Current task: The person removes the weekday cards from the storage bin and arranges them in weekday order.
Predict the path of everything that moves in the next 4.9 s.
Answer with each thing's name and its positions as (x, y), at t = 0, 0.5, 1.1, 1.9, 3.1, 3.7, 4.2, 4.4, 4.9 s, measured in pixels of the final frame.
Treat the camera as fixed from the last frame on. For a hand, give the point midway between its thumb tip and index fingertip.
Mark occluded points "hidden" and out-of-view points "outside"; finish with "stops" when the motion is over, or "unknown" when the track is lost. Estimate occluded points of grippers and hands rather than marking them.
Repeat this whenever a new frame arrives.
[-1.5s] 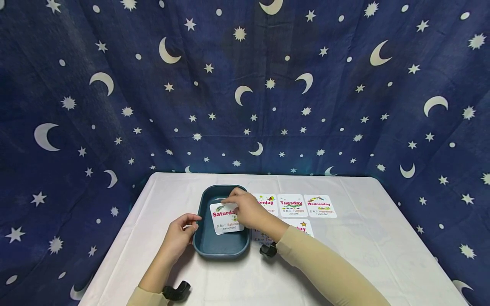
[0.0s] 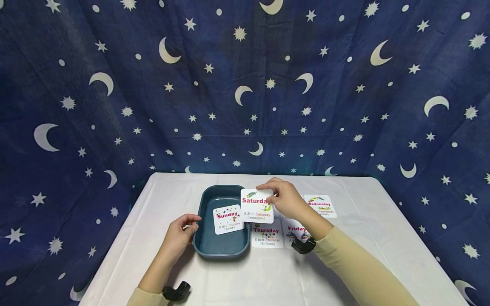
Saturday flashcard: (257, 206) (278, 207) (302, 218) (328, 226) (331, 233) stops
right hand: (264, 195) (286, 197) (312, 208) (335, 216) (337, 225) (335, 224) (336, 223) (335, 222) (329, 215)

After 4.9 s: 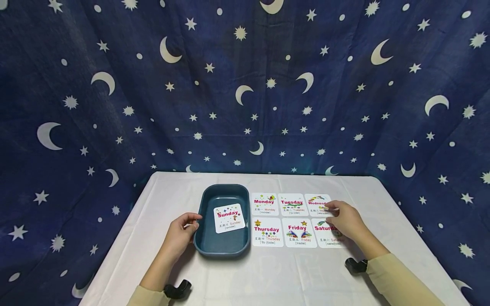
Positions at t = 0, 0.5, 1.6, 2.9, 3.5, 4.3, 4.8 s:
right hand: (329, 214) (321, 208) (283, 198) (230, 210) (220, 213) (224, 217) (224, 218)

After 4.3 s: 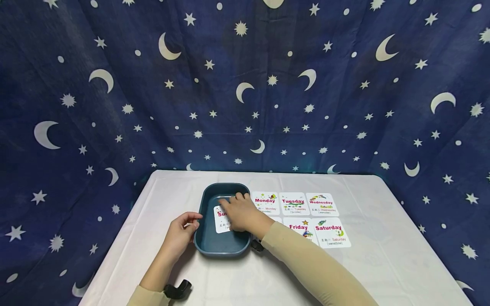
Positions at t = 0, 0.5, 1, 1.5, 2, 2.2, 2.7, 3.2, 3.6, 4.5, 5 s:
Sunday flashcard: (229, 218) (229, 218) (228, 218) (228, 220) (229, 221) (228, 221) (226, 221) (231, 217) (240, 219) (270, 237) (276, 249)
right hand: (225, 216) (224, 217) (224, 213) (226, 211) (229, 211) (229, 211) (229, 209) (235, 205) (245, 207) (275, 225) (280, 237)

